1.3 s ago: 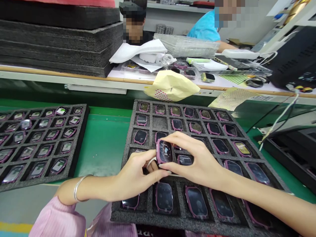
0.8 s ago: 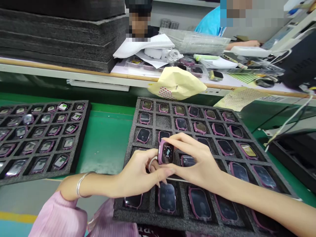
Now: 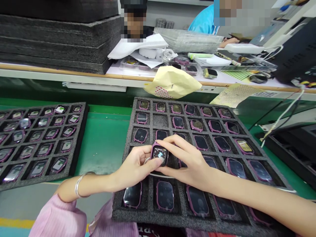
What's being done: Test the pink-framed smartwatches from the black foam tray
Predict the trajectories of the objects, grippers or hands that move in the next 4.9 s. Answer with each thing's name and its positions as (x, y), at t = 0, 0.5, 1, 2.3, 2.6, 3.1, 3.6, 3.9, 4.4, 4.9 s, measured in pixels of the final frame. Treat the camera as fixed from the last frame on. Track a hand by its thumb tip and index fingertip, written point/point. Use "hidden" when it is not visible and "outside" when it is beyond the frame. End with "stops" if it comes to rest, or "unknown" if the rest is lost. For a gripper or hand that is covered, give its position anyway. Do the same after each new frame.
pink-framed smartwatch: (159, 154) (166, 139) (162, 117) (160, 119) stops
pink-framed smartwatch: (142, 118) (142, 118) (142, 118) (147, 150) (148, 152) (149, 153) (149, 154) (149, 155) (144, 112) (142, 118)
black charging dock with white cable: hidden (157, 151) (161, 148) hidden hidden hidden hidden hidden (146, 146) (147, 153)
left hand: (169, 157)/(163, 160) (171, 158)/(168, 150) (173, 164)/(167, 156) (156, 153)/(154, 151) (156, 156)/(154, 153) (156, 157)/(155, 153) (155, 158)/(154, 156) (156, 159)/(154, 157) (158, 163)/(149, 153) (155, 172)/(150, 162)
right hand: (158, 162)/(155, 142) (164, 145)/(162, 133) (157, 122)/(155, 108) (150, 155)/(141, 143) (150, 158)/(141, 143) (150, 159)/(143, 144) (149, 161)/(143, 144) (149, 161)/(143, 143) (138, 116)/(138, 108) (136, 138)/(141, 131)

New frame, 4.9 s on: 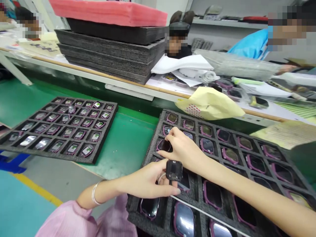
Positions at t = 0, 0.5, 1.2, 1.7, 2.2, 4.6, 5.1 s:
pink-framed smartwatch: (164, 146) (174, 169) (173, 167) (173, 170) (173, 171) (170, 148) (170, 148)
pink-framed smartwatch: (189, 154) (189, 154) (189, 154) (189, 154) (189, 154) hidden (190, 174)
left hand: (182, 194)/(177, 181) (187, 187)/(186, 166) (184, 175)/(180, 173) (181, 175)/(180, 172) (181, 176)/(181, 172) unknown
right hand: (159, 151)/(166, 145) (173, 181)/(168, 160) (174, 176)/(169, 160) (173, 180)/(171, 162) (173, 181)/(171, 162) unknown

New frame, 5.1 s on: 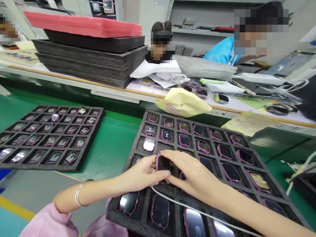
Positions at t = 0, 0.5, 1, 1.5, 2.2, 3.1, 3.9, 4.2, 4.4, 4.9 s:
pink-framed smartwatch: (163, 164) (163, 168) (163, 170) (163, 171) (163, 172) (171, 155) stops
pink-framed smartwatch: (186, 154) (186, 154) (186, 154) (186, 154) (186, 154) (185, 159) (187, 176) (187, 174) (190, 173) (186, 174)
left hand: (172, 174)/(168, 169) (174, 176)/(168, 173) (171, 177)/(168, 174) (171, 179)/(168, 175) (171, 180)/(168, 177) (199, 194)/(189, 179) (199, 184)/(191, 181) (199, 182)/(195, 178) (198, 181)/(197, 175) (194, 184)/(191, 177)
right hand: (166, 171)/(161, 156) (165, 175)/(159, 161) (167, 176)/(161, 162) (167, 178)/(161, 164) (168, 179)/(161, 167) (183, 165)/(183, 155) (188, 184)/(184, 166) (191, 181)/(188, 164) (191, 181)/(189, 163) (190, 181)/(186, 164)

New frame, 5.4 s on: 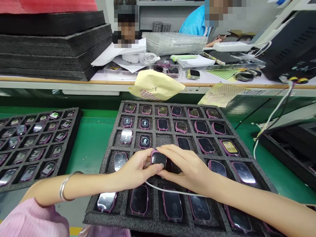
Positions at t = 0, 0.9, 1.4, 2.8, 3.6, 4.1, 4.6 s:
pink-framed smartwatch: (159, 159) (159, 161) (159, 161) (160, 163) (163, 144) stops
pink-framed smartwatch: (183, 144) (183, 144) (183, 144) (183, 144) (185, 145) (181, 158) (179, 159)
left hand: (165, 165)/(163, 163) (165, 166)/(164, 163) (167, 165)/(165, 164) (165, 168)/(161, 169) (182, 175)/(177, 163) (197, 174)/(190, 160) (189, 161)/(185, 159)
right hand: (161, 166)/(156, 150) (158, 170)/(156, 152) (159, 170)/(156, 155) (157, 177)/(159, 156) (187, 153)/(185, 141) (185, 164)/(183, 149) (184, 163)/(182, 150)

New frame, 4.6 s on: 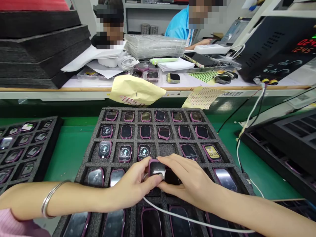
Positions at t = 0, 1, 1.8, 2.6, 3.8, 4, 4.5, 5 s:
pink-framed smartwatch: (157, 170) (158, 171) (170, 149) (166, 154) stops
pink-framed smartwatch: (189, 152) (189, 152) (189, 152) (195, 157) (173, 178) stops
black charging dock with white cable: hidden hidden (158, 171) (178, 182) hidden hidden hidden hidden
left hand: (165, 174)/(163, 170) (166, 177)/(162, 174) (173, 195)/(167, 174) (196, 204)/(182, 186) (191, 188)/(186, 186) (190, 187)/(184, 187) (187, 187)/(181, 187) (184, 188)/(180, 187)
right hand: (160, 176)/(157, 161) (156, 182)/(155, 162) (165, 162)/(166, 147) (191, 173)/(190, 152) (170, 192)/(169, 171) (169, 193)/(170, 171) (167, 195)/(170, 172) (168, 195)/(170, 172)

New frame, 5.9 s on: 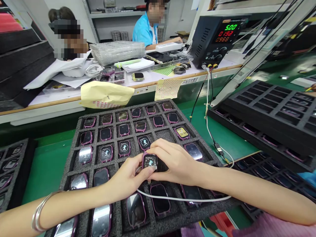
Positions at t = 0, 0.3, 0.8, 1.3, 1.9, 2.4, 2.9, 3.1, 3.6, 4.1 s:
pink-framed smartwatch: (150, 162) (150, 162) (164, 138) stops
pink-framed smartwatch with yellow screen: (182, 132) (182, 132) (182, 132) (185, 134) (161, 162) (162, 165) (163, 165) (170, 182) (163, 163) (183, 132)
black charging dock with white cable: hidden hidden (151, 161) (164, 162) hidden hidden hidden hidden hidden (164, 163)
left hand: (155, 166)/(155, 167) (155, 166)/(155, 167) (164, 177)/(160, 166) (178, 181)/(172, 169) (172, 167)/(170, 161) (174, 170)/(173, 164) (174, 170)/(173, 168) (184, 193)/(174, 191) (177, 167)/(170, 167) (182, 188)/(171, 172)
right hand: (147, 175)/(147, 155) (148, 175)/(147, 156) (178, 138)/(169, 132) (182, 148)/(182, 133) (160, 170)/(158, 156) (162, 173)/(157, 155) (168, 182)/(158, 154) (185, 192)/(167, 171) (163, 177)/(156, 154) (187, 137)/(179, 126)

